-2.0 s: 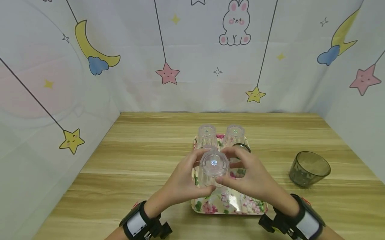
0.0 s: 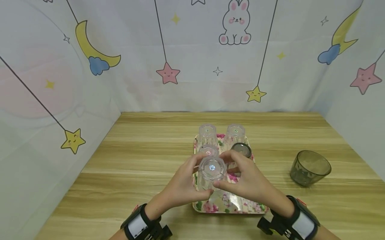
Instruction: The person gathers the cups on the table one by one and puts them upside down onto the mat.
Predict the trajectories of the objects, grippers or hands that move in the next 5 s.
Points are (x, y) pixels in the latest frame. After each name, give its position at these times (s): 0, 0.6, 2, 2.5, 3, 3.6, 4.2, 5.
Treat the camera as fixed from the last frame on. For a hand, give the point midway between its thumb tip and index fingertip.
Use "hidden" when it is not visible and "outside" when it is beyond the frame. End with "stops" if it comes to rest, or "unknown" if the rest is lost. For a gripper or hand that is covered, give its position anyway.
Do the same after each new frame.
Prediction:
clear faceted glass cup: (212, 173) (211, 175) (210, 181) (209, 183) (209, 184) stops
left hand: (207, 171) (207, 174) (206, 179) (206, 181) (206, 183) (206, 184) (206, 185) (209, 181)
right hand: (212, 169) (210, 171) (209, 176) (208, 179) (208, 182) stops

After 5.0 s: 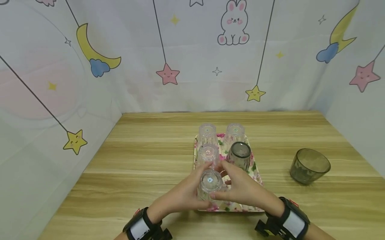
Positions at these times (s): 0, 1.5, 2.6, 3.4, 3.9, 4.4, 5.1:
left hand: (209, 180) (261, 193) (292, 187) (295, 169) (299, 167) (296, 163) (297, 163)
right hand: (208, 181) (263, 174) (306, 176) (323, 170) (317, 166) (313, 164) (307, 162)

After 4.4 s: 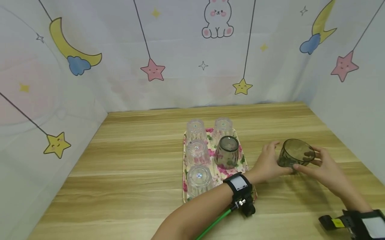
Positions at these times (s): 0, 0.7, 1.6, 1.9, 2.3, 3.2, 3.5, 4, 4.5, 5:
smoky green glass cup: (295, 155) (295, 155) (298, 156) (297, 156) (293, 155) (285, 160) (279, 162) (268, 164) (260, 166) (251, 166)
left hand: (282, 154) (283, 154) (284, 154) (284, 155) (280, 155) (271, 161) (266, 163) (255, 166) (248, 167) (239, 167)
right hand: (297, 154) (292, 152) (297, 152) (295, 154) (292, 154) (281, 160) (274, 161) (264, 164) (255, 165) (247, 164)

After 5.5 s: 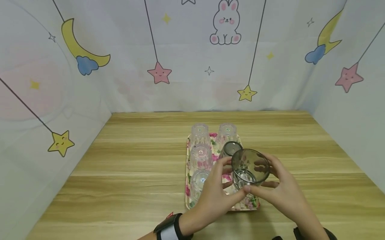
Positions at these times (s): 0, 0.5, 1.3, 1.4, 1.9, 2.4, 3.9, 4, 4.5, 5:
smoky green glass cup: (250, 169) (243, 165) (235, 156) (234, 154) (233, 153) (233, 153) (233, 148) stops
left hand: (239, 170) (231, 167) (223, 161) (222, 162) (222, 161) (218, 159) (211, 153) (211, 153) (209, 154) (209, 154)
right hand: (246, 167) (240, 163) (232, 153) (231, 152) (233, 151) (235, 149) (239, 145) (239, 145) (237, 146) (235, 150)

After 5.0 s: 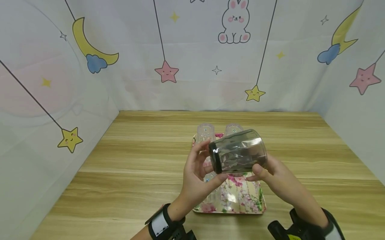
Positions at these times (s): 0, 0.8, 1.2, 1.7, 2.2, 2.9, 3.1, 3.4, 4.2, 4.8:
smoky green glass cup: (238, 152) (237, 153) (237, 154) (238, 156) (239, 158) (239, 160) (240, 161) (240, 162) stops
right hand: (241, 152) (239, 156) (239, 155) (244, 154) (244, 156) (226, 164) (226, 166) (226, 165) stops

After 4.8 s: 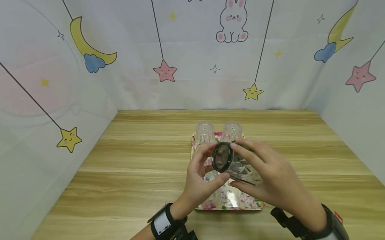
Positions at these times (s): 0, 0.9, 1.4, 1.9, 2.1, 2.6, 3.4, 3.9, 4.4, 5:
smoky green glass cup: (238, 162) (237, 159) (236, 160) (235, 159) (235, 159) (236, 160) (241, 163) (243, 166) (244, 168) (244, 170)
left hand: (219, 156) (222, 158) (221, 159) (220, 158) (220, 157) (221, 157) (228, 161) (230, 162) (233, 164) (235, 166)
right hand: (228, 161) (230, 157) (228, 158) (227, 159) (229, 159) (232, 157) (238, 161) (240, 164) stops

